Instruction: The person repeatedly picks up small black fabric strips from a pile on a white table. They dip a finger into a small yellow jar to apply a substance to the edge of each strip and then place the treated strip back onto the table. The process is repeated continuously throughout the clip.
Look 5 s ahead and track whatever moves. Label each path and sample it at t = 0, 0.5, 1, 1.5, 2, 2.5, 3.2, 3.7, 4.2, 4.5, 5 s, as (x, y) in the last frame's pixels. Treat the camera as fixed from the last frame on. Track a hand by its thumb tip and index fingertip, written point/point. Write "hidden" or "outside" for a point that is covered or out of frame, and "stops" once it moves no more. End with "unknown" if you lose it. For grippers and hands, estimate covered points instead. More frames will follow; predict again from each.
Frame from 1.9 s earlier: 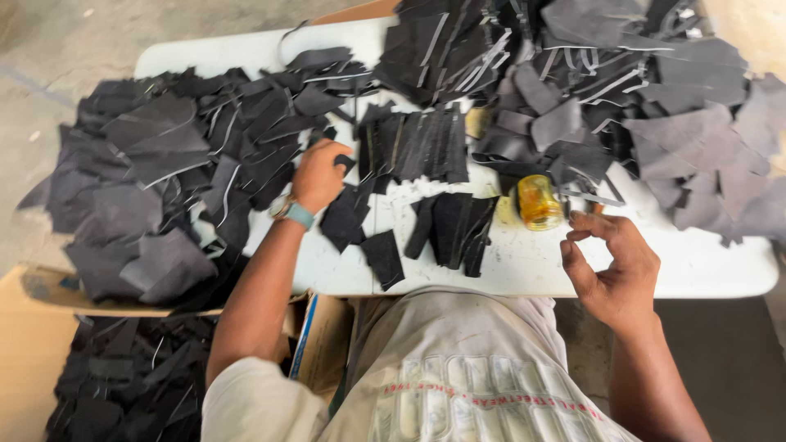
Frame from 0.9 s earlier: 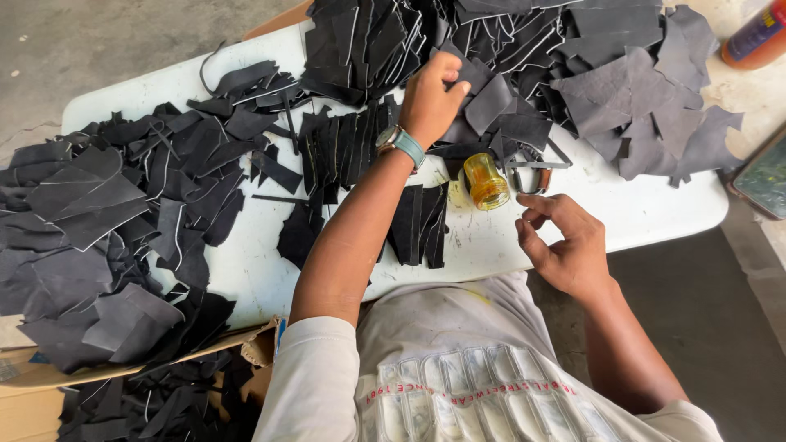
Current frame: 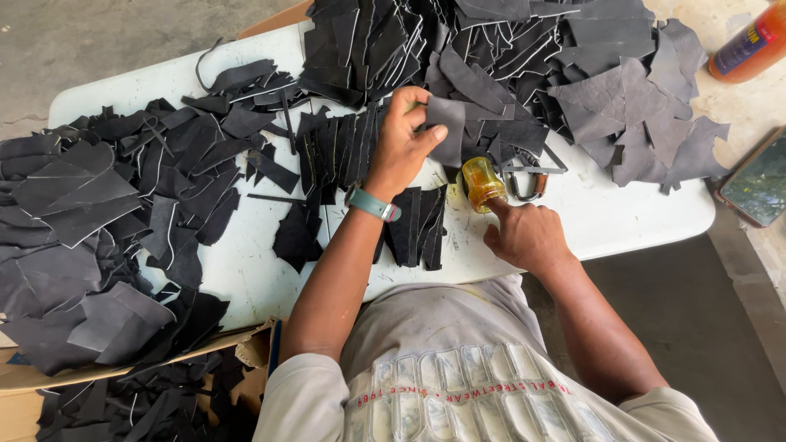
small grey rectangular fabric piece: (446, 129) (426, 153) (453, 188) (447, 184) (441, 214) (436, 213) (435, 223) (423, 215) (418, 216) (415, 216) (411, 218)
left hand: (444, 131)/(432, 102) (423, 181)/(426, 116) (453, 176)/(441, 158) (430, 186)/(406, 158) (441, 227)/(442, 177) (436, 232)/(452, 184) (438, 226)/(447, 198) (420, 225)/(429, 183) (413, 224)/(424, 183) (409, 222)/(420, 181) (406, 218)/(412, 189)
right hand: (491, 227)/(488, 199) (495, 240)/(484, 200) (451, 217)/(505, 138) (472, 185)/(520, 99) (469, 180)/(484, 106) (473, 159)/(478, 109) (455, 178)/(469, 109) (477, 243)/(452, 199) (454, 248)/(441, 206) (451, 269)/(435, 227) (449, 286)/(432, 252)

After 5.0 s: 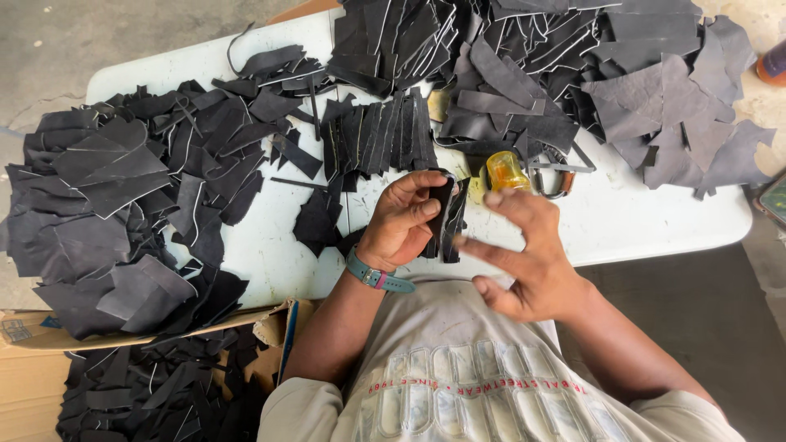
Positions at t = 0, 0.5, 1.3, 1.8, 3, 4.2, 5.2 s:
small grey rectangular fabric piece: (441, 206) (444, 196) (451, 212) (452, 213) (436, 183) (435, 159) hidden
left hand: (435, 207)/(443, 179) (437, 214)/(450, 162) (440, 233)/(464, 173) (444, 238)/(467, 178) (448, 201)/(447, 152) (426, 164)/(429, 139) (291, 217)/(312, 215)
right hand: (475, 277)/(461, 242) (466, 265)/(454, 234) (485, 230)/(482, 189) (488, 224)/(479, 182) (479, 228)/(466, 192) (498, 163)/(526, 97) (539, 197)/(551, 160)

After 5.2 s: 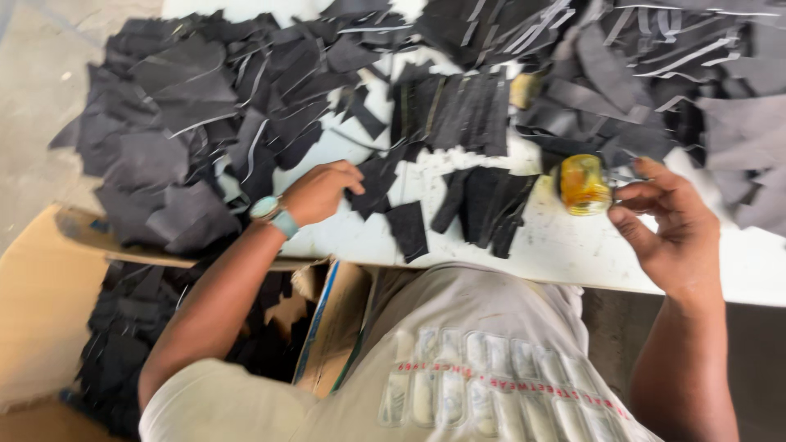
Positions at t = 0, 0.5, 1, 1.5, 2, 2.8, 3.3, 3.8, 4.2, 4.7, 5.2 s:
long narrow dark fabric strip: (589, 102) (589, 102) (584, 91) (548, 126) (555, 176) (542, 226) (543, 214) (575, 197) (567, 167) (559, 156) (563, 217)
left hand: (338, 187)/(359, 188) (539, 118)/(547, 90) (558, 86)/(553, 75) (530, 99)/(521, 49) (533, 151)/(533, 125) (527, 189)/(542, 156) (524, 176)/(531, 157) (531, 195)/(539, 148) (533, 194)/(524, 108) (526, 184)/(512, 99) (515, 218)/(543, 157)
right hand: (612, 213)/(637, 175) (592, 248)/(588, 217) (585, 243)/(583, 203) (582, 250)/(574, 206) (632, 270)/(616, 198) (571, 234)/(590, 170) (564, 279)/(567, 231) (584, 271)/(560, 182) (559, 270)/(555, 198) (548, 266)/(554, 217) (586, 244)/(611, 171)

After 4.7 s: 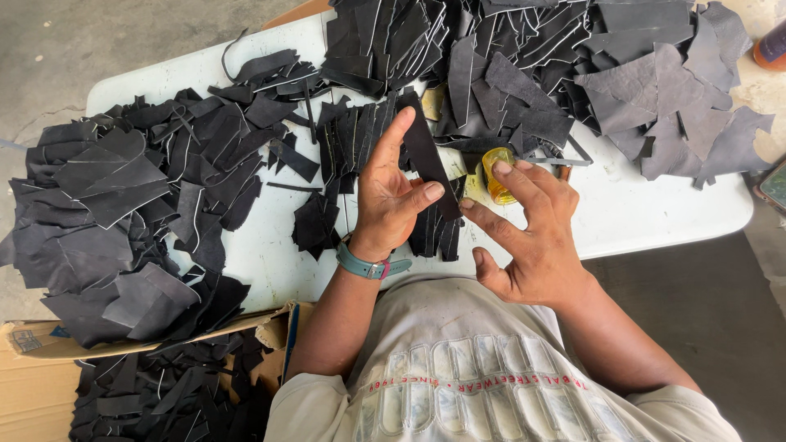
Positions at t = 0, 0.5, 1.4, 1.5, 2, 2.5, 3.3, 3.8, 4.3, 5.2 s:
long narrow dark fabric strip: (427, 156) (444, 205) (444, 180) (442, 181) (442, 195) (437, 187) (449, 208) (448, 196) (443, 189) (437, 187)
left hand: (438, 185)/(411, 114) (436, 217)/(451, 158) (435, 212)/(444, 150) (434, 211)/(441, 153) (434, 214)/(441, 168) (430, 204)/(433, 158) (442, 232)/(454, 167) (446, 216)/(445, 163) (436, 203)/(442, 161) (427, 189)/(434, 157)
right hand: (473, 253)/(466, 209) (494, 226)/(497, 159) (470, 273)/(453, 233) (471, 285)/(454, 250) (478, 246)/(466, 203) (473, 304)/(448, 272) (488, 218)/(482, 170) (552, 168)/(556, 115) (570, 192)/(576, 145) (511, 242)/(503, 199)

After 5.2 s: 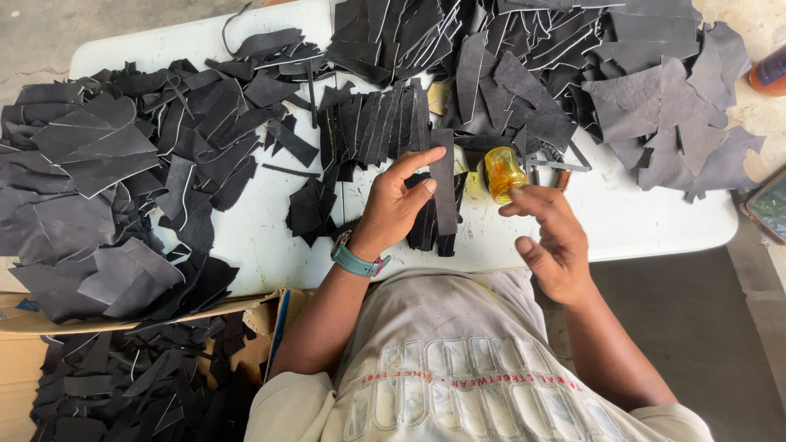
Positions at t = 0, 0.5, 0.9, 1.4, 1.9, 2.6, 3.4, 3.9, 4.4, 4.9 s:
long narrow dark fabric strip: (443, 182) (436, 179) (306, 59) hidden hidden hidden hidden hidden hidden hidden
tapered dark fabric strip: hidden hidden hidden hidden hidden (485, 186) (449, 182) (448, 180) (455, 208) (463, 222)
left hand: (433, 183)/(442, 151) (430, 175)/(416, 129) (287, 58)/(278, 55) (310, 154)/(310, 148) (347, 120)/(347, 111) (497, 168)/(495, 124) (421, 149)/(435, 146) (438, 165)/(442, 154) (449, 189)/(456, 162) (459, 203)/(469, 164)
right hand: (517, 242)/(512, 199) (518, 228)/(525, 182) (531, 218)/(537, 180) (544, 184)/(548, 154) (562, 100)/(582, 36) (522, 188)/(546, 126) (515, 228)/(513, 189) (557, 232)/(548, 195) (564, 253)/(514, 179) (520, 245)/(499, 166)

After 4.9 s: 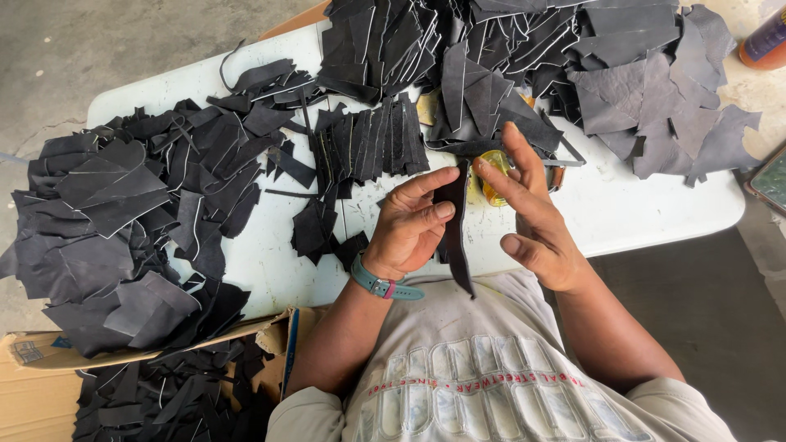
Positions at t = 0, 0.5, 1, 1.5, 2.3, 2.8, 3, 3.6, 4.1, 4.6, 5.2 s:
tapered dark fabric strip: (454, 228) (443, 234) (446, 234) (440, 228) (444, 212) (442, 198) (437, 190) (420, 161) (411, 154) (411, 157) (442, 179)
left hand: (448, 210)/(455, 172) (442, 208)/(450, 172) (441, 208)/(448, 177) (437, 219)/(448, 174) (440, 221)/(445, 183) (443, 208)/(441, 182) (443, 206)/(441, 177) (441, 205)/(431, 161) (440, 205)/(414, 140) (434, 202)/(406, 135) (434, 229)/(436, 175)
right hand: (506, 246)/(480, 171) (497, 245)/(476, 197) (485, 265)/(467, 222) (468, 275)/(456, 217) (489, 239)/(483, 173) (495, 243)/(475, 173) (490, 244)/(461, 178) (503, 247)/(454, 191) (469, 263)/(455, 202) (461, 270)/(450, 231) (474, 255)/(461, 204)

